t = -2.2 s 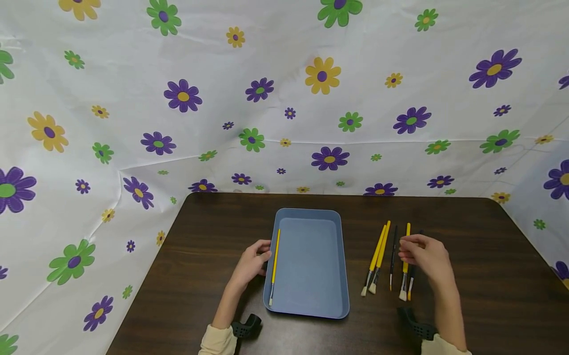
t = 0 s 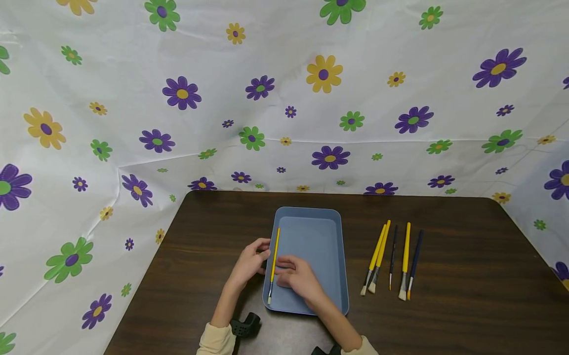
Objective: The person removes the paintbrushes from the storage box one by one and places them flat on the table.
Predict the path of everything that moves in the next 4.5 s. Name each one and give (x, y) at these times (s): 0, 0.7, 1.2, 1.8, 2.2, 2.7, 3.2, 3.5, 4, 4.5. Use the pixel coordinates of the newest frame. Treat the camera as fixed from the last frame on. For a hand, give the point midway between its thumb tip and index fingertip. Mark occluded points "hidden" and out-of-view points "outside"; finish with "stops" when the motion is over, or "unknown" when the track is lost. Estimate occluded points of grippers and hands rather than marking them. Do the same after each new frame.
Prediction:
thin yellow paintbrush: (274, 264) (272, 267) (272, 266) (276, 264) (288, 251) (307, 236) (328, 228) (343, 226) (375, 226) (395, 226)
right hand: (281, 271) (275, 274) (273, 275) (279, 272) (289, 264) (309, 249) (330, 238) (346, 234) (379, 233) (400, 235)

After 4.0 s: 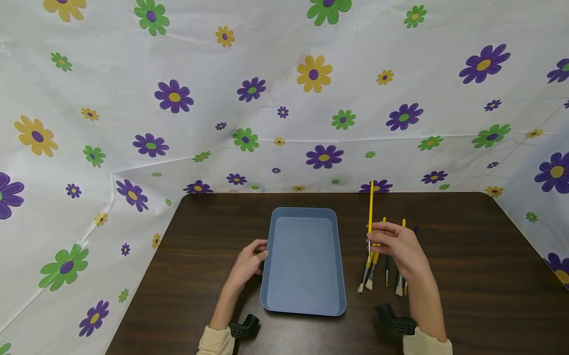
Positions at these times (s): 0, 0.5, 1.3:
thin yellow paintbrush: (370, 223) (389, 222) (422, 241)
right hand: (373, 230) (394, 231) (428, 251)

